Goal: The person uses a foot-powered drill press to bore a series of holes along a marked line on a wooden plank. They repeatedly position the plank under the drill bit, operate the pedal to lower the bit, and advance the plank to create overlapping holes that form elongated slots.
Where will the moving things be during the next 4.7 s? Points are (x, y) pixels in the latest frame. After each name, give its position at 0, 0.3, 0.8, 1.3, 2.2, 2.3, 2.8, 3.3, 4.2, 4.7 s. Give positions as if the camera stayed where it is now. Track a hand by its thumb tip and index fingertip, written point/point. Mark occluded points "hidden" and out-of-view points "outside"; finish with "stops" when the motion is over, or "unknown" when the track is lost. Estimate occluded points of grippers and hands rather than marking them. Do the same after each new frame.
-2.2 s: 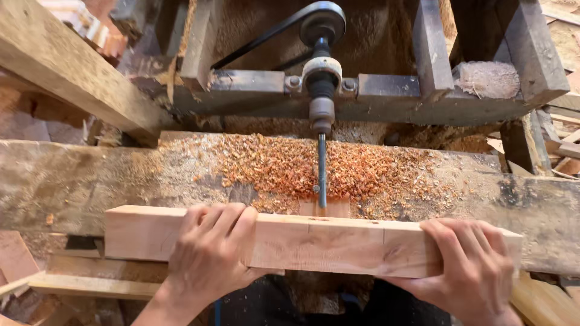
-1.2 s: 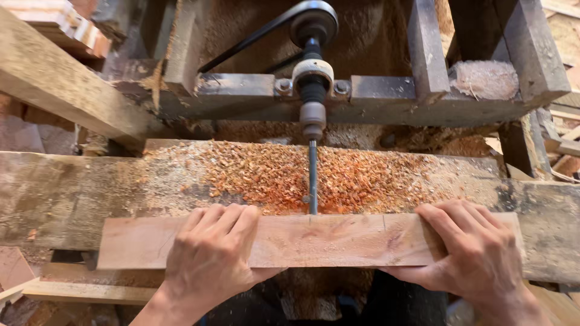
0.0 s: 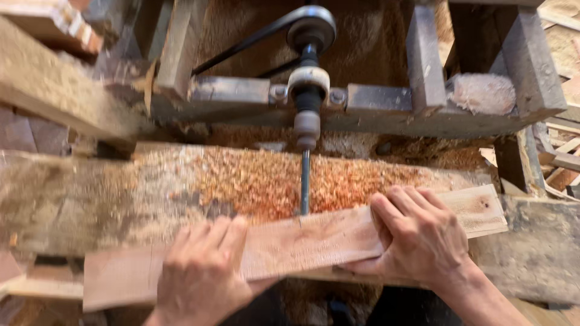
pale wooden plank with pencil marks: (304, 244) (293, 251) (281, 241) (290, 247) (307, 244) (305, 247) (296, 245) (286, 241) (288, 279) (275, 266)
left hand: (285, 278)/(239, 224) (269, 276)/(240, 211) (253, 266)/(235, 197) (263, 269)/(232, 207) (293, 272)/(242, 225) (294, 270)/(244, 229) (282, 282)/(242, 224) (267, 276)/(231, 218) (234, 270)/(218, 265) (242, 295)/(220, 232)
right hand: (342, 271)/(378, 206) (327, 287)/(377, 247) (309, 280)/(367, 256) (317, 271)/(369, 245) (348, 267)/(379, 213) (341, 266)/(377, 209) (338, 266)/(377, 216) (324, 262)/(365, 220) (340, 290)/(370, 266) (329, 297)/(367, 236)

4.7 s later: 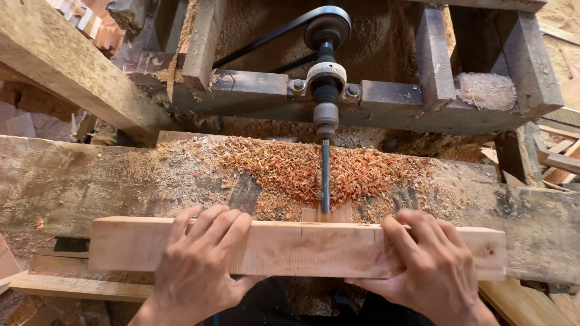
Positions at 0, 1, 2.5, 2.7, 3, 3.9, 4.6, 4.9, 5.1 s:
pale wooden plank with pencil marks: (298, 249) (300, 237) (299, 224) (297, 248) (288, 253) (291, 242) (289, 226) (290, 221) (288, 226)
left hand: (267, 276)/(246, 216) (285, 263)/(244, 215) (272, 253)/(237, 206) (278, 279)/(239, 222) (278, 286)/(232, 231) (273, 268)/(230, 219) (268, 258)/(236, 198) (264, 248)/(238, 184) (265, 250)/(240, 186)
right hand: (350, 278)/(385, 220) (350, 268)/(383, 208) (347, 260)/(381, 213) (346, 273)/(381, 219) (345, 275)/(372, 210) (342, 264)/(373, 203) (339, 262)/(377, 207) (338, 259)/(379, 213) (332, 262)/(375, 215)

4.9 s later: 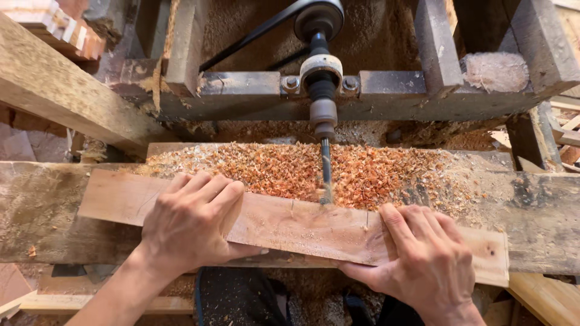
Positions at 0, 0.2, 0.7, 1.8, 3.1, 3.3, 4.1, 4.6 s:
pale wooden plank with pencil marks: (291, 226) (290, 232) (290, 233) (274, 256) (276, 247) (277, 240) (276, 237) (275, 236)
left hand: (266, 258)/(234, 192) (266, 260)/(236, 194) (263, 263)/(229, 209) (260, 286)/(220, 228) (262, 284)/(225, 222) (263, 281)/(228, 215) (259, 268)/(220, 215) (261, 271)/(223, 213)
right hand: (345, 262)/(386, 211) (339, 267)/(382, 213) (346, 269)/(381, 218) (344, 279)/(381, 221) (344, 275)/(384, 219) (343, 273)/(381, 214) stops

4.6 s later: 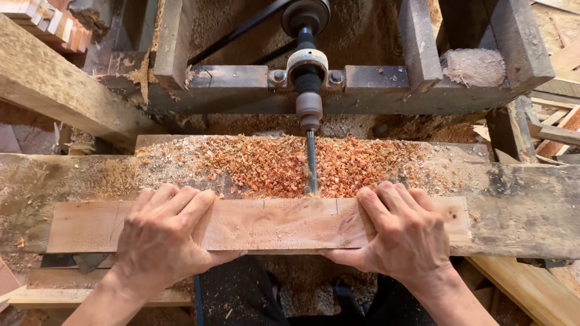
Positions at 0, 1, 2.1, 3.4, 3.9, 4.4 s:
pale wooden plank with pencil marks: (261, 225) (260, 217) (251, 244) (259, 243) (264, 236) (262, 234)
left hand: (247, 258)/(210, 203) (245, 254)/(209, 195) (233, 272)/(196, 228) (238, 275)/(204, 214) (248, 270)/(208, 216) (248, 268)/(204, 220)
right hand: (324, 257)/(365, 203) (321, 251)/(361, 195) (318, 268)/(360, 225) (323, 271)/(360, 213) (332, 262)/(367, 213) (326, 256)/(359, 206)

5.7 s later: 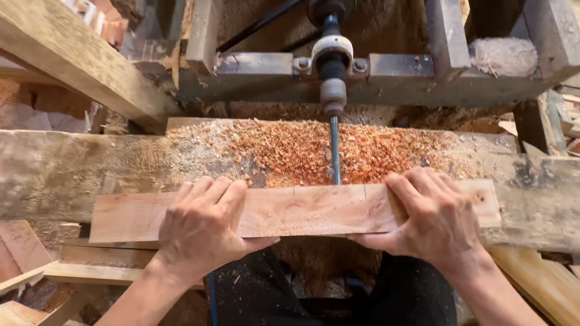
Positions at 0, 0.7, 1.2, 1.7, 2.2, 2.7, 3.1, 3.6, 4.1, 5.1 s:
pale wooden plank with pencil marks: (295, 211) (296, 206) (295, 204) (298, 197) (302, 202) (312, 203) (314, 202) (315, 203) (326, 209) (331, 208)
left hand: (279, 240)/(239, 196) (281, 234)/(246, 187) (276, 226)/(253, 169) (281, 224)/(244, 178) (282, 233)/(250, 179) (295, 230)/(261, 175) (291, 228)/(255, 180) (295, 234)/(261, 177) (306, 230)/(271, 174) (317, 234)/(276, 184)
right hand: (357, 237)/(392, 187) (356, 234)/(398, 196) (351, 242)/(399, 202) (364, 241)/(402, 206) (361, 240)/(405, 201) (374, 246)/(413, 203) (376, 249)/(414, 205) (373, 246)/(411, 201) (382, 256)/(423, 216) (391, 238)/(425, 190)

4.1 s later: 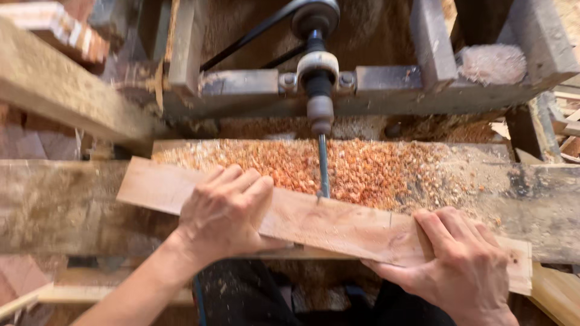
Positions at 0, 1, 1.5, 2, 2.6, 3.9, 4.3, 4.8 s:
pale wooden plank with pencil marks: (317, 224) (321, 223) (311, 230) (289, 229) (308, 222) (294, 219) (281, 220) (318, 219)
left hand: (296, 249)/(259, 192) (307, 254)/(264, 202) (301, 262)/(252, 223) (277, 261)/(234, 217) (299, 258)/(258, 203) (288, 252)/(249, 210) (270, 253)/(234, 200) (316, 253)/(270, 205)
right hand: (376, 268)/(415, 225) (383, 250)/(416, 200) (370, 244)/(392, 179) (352, 253)/(385, 196) (372, 254)/(409, 197) (366, 245)/(400, 196) (351, 242)/(383, 196) (380, 252)/(420, 195)

